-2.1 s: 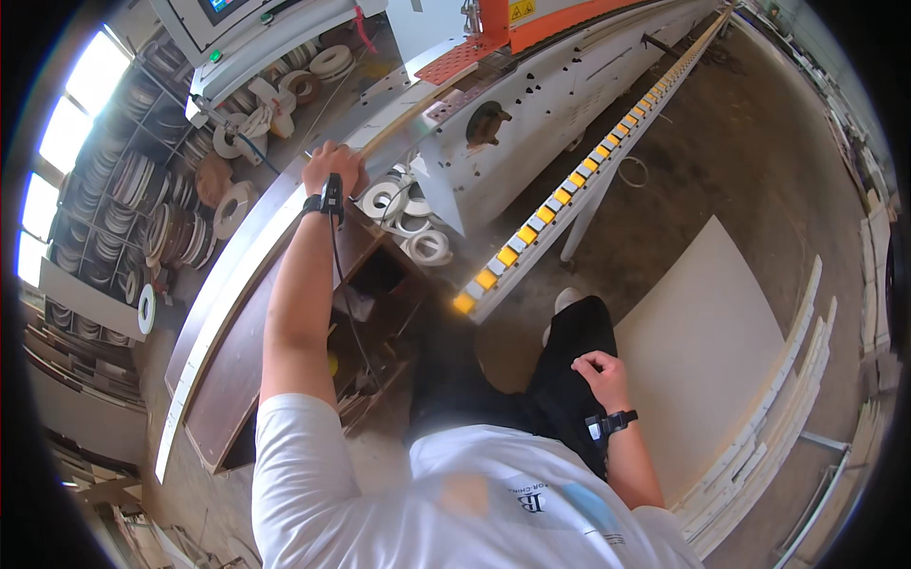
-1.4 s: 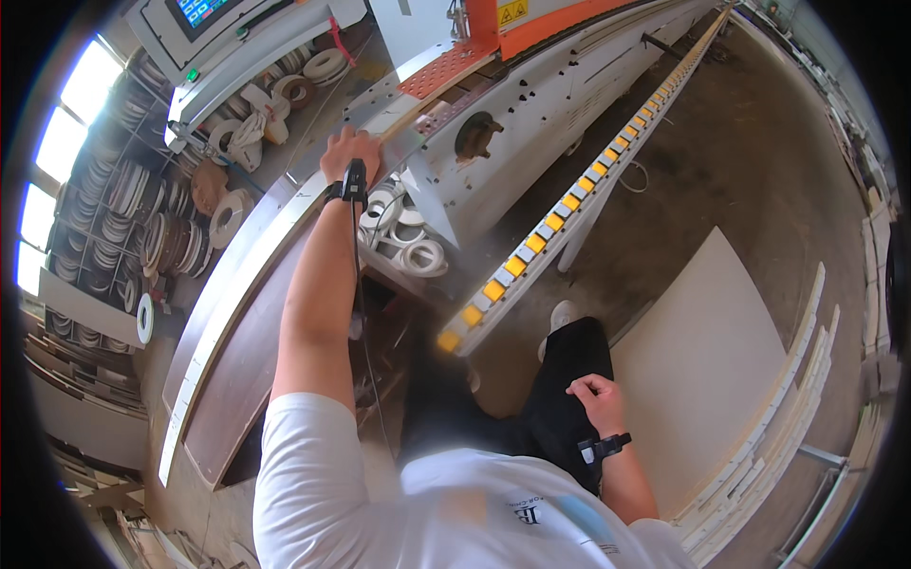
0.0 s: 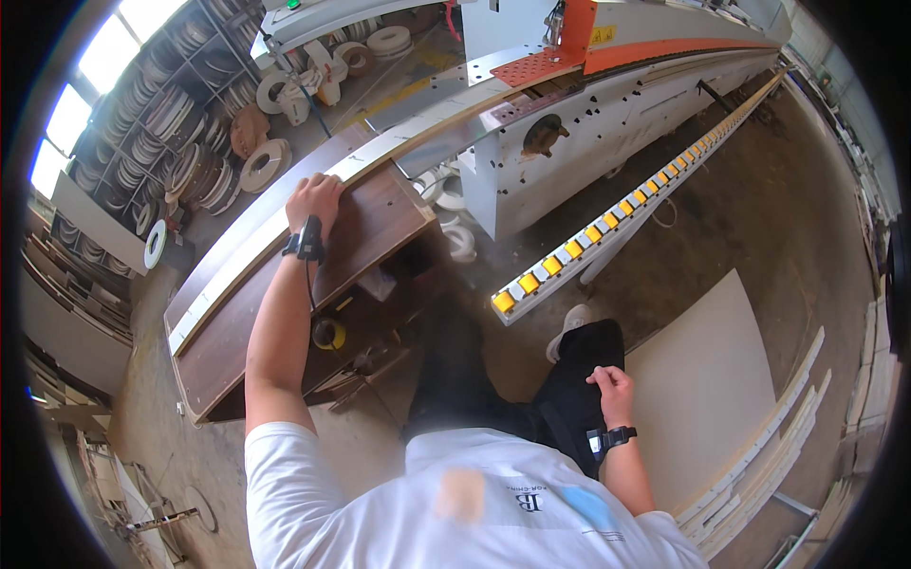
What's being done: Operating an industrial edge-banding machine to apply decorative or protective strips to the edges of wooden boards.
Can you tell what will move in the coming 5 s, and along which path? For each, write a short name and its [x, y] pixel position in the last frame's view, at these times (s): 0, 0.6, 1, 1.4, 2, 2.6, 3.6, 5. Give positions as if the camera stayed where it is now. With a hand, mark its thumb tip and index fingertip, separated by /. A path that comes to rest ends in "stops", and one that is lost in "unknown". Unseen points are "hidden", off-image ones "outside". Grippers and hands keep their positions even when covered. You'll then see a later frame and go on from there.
long white board strip: [367, 156] [425, 122] [443, 113] [419, 125] [440, 113] [496, 95] [517, 72] hidden
left hand: [339, 181]/[334, 181] [408, 137]/[405, 136] [368, 167]/[365, 146] [273, 236]/[270, 229] [335, 183]/[330, 185] [417, 136]/[411, 135] [412, 125]/[406, 113] [411, 124]/[407, 116]
right hand: [598, 365]/[593, 374] [605, 366]/[598, 374] [608, 368]/[601, 376] [606, 364]/[599, 373] [607, 362]/[601, 373] [609, 367]/[601, 376] [646, 509]/[659, 517] [632, 553]/[647, 557]

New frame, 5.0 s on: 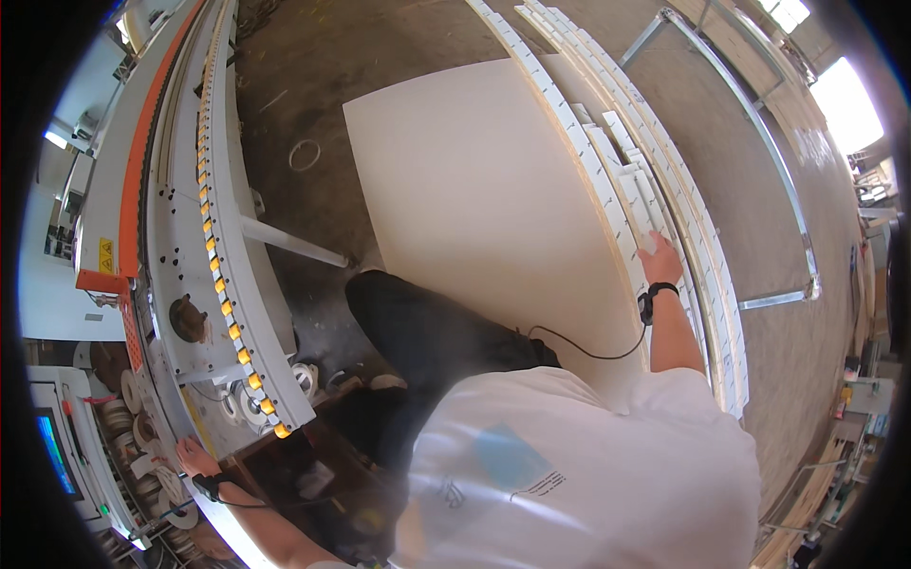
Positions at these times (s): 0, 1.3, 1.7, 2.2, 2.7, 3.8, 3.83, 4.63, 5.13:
long white board strip: [616, 220] [612, 179] [632, 98] [407, 136] [354, 383] [230, 427] [230, 425] [236, 512] [234, 523]
left hand: [185, 435]/[180, 434] [190, 439]/[187, 437] [191, 423]/[180, 420] [240, 374]/[187, 368] [347, 426]/[343, 408] [243, 425]/[218, 418] [240, 418]/[216, 412] [251, 522]/[235, 521] [187, 435]/[185, 439]
right hand: [640, 250]/[651, 231] [638, 245]/[657, 229] [711, 199]/[726, 169] [717, 141]/[730, 126] [435, 273]/[384, 287] [385, 347]/[375, 330] [385, 350]/[375, 335] [374, 334]/[375, 328] [382, 318]/[390, 316]

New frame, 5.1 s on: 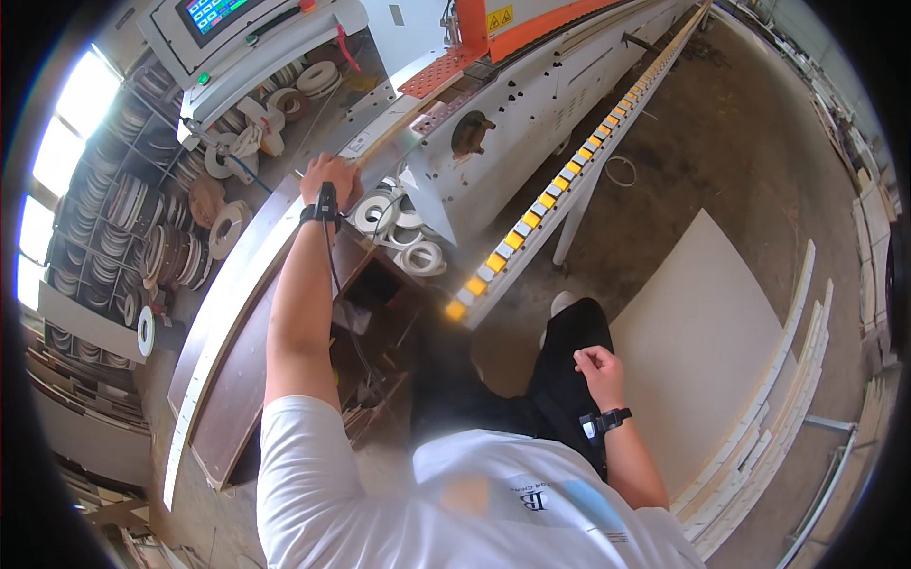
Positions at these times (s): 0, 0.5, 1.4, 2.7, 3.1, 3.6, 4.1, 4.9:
long white board strip: [270, 245] [283, 230] [289, 225] [339, 172] [359, 149] [333, 176] [348, 163] [381, 129]
left hand: [353, 166]/[345, 164] [366, 151]/[356, 149] [289, 241]/[276, 228] [329, 186]/[324, 189] [329, 190]/[322, 177] [234, 317]/[224, 308] [264, 269]/[259, 269] [323, 196]/[326, 191]
right hand: [577, 349]/[578, 354] [570, 348]/[573, 353] [581, 344]/[582, 348] [576, 340]/[577, 349] [585, 342]/[583, 347] [580, 338]/[579, 343] [576, 336]/[577, 343] [600, 339]/[592, 340]

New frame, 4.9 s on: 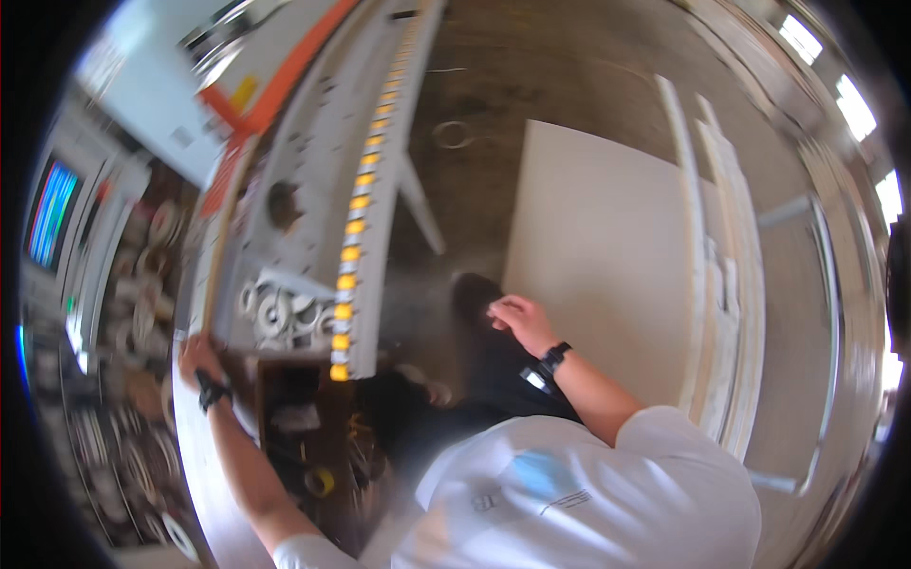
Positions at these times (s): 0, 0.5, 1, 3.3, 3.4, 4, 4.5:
long white board strip: [214, 249] [212, 217] hidden hidden hidden hidden hidden
long white board strip: [697, 270] [697, 270] [713, 315] [177, 1] [159, 85] [325, 368] [277, 326]
left hand: [205, 338]/[205, 332] [197, 317]/[191, 310] [195, 322]/[189, 318] unknown
right hand: [495, 303]/[490, 307] [665, 337]/[685, 338] [666, 359]/[687, 356] unknown

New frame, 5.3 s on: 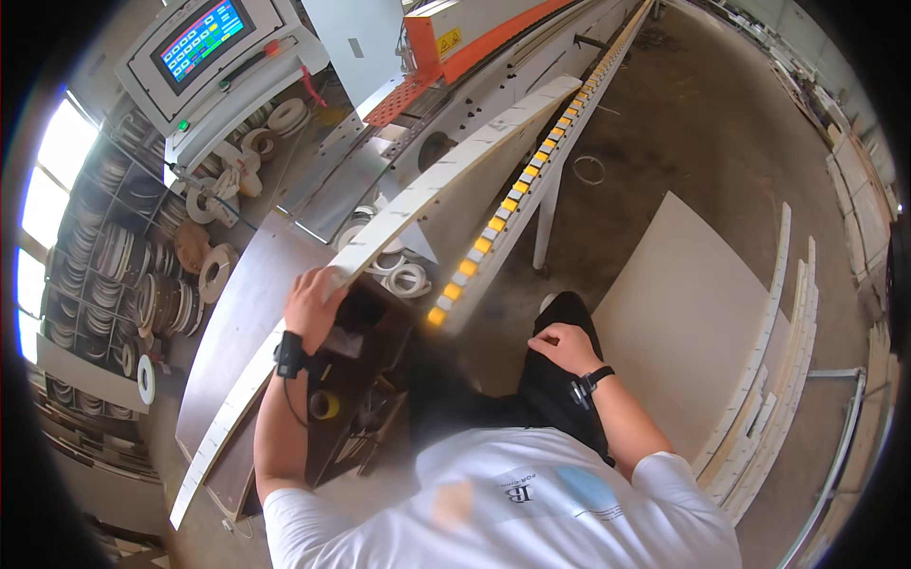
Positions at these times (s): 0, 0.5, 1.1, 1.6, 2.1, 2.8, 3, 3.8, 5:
long white board strip: [356, 256] [271, 288] [257, 288] [266, 273] [276, 259] [239, 317] [256, 294] [282, 252] [290, 243]
left hand: [339, 288]/[332, 267] [269, 305]/[259, 288] [328, 197]/[320, 198] [341, 179]/[332, 180] [347, 179]/[334, 171] [235, 345]/[231, 338] [244, 326]/[243, 319] [300, 232]/[294, 233] [211, 412]/[206, 408]
right hand: [532, 340]/[539, 339] [528, 328]/[535, 329] [541, 330]/[546, 333] [544, 326]/[552, 331] [548, 318]/[553, 327] [537, 319]/[546, 328] stops

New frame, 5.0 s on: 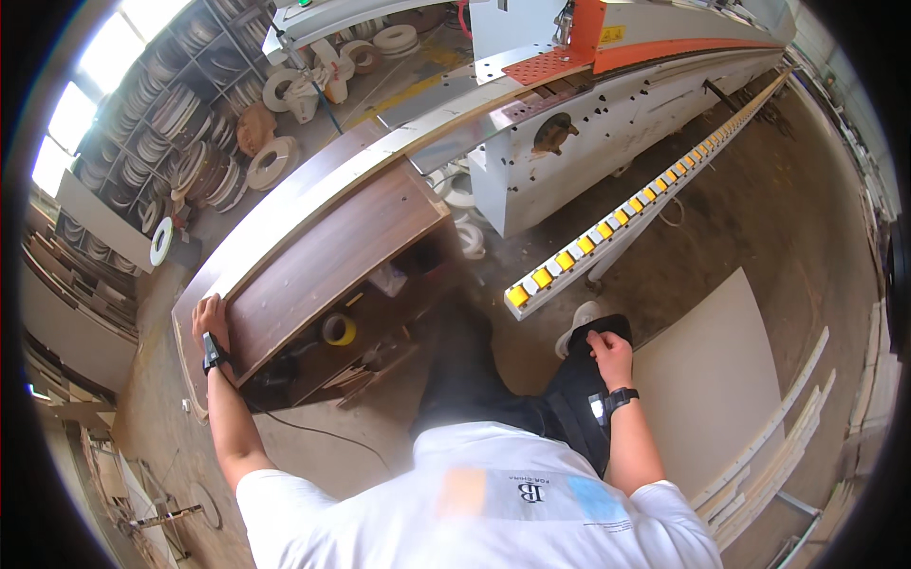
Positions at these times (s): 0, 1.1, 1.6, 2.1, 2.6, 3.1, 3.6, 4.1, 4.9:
long white board strip: [373, 158] [413, 130] [451, 114] [490, 96] [516, 89] [544, 85] hidden hidden hidden
long white board strip: [774, 421] [774, 421] [774, 421] [774, 421] [774, 421] [774, 421] [774, 421] [723, 493] [774, 562]
left hand: [220, 299]/[215, 293] [315, 206]/[306, 210] [367, 166]/[362, 164] [414, 139]/[420, 130] [473, 115]/[479, 105] [477, 115]/[469, 114] [468, 145]/[468, 141] [550, 276]/[546, 274] [576, 279]/[555, 272]
right hand: [590, 330]/[589, 339] [593, 331]/[595, 344] [595, 332]/[597, 345] [594, 335]/[596, 346] [597, 338]/[596, 347] [645, 361]/[638, 366] [669, 491]/[674, 503] [646, 503]/[652, 519] outside

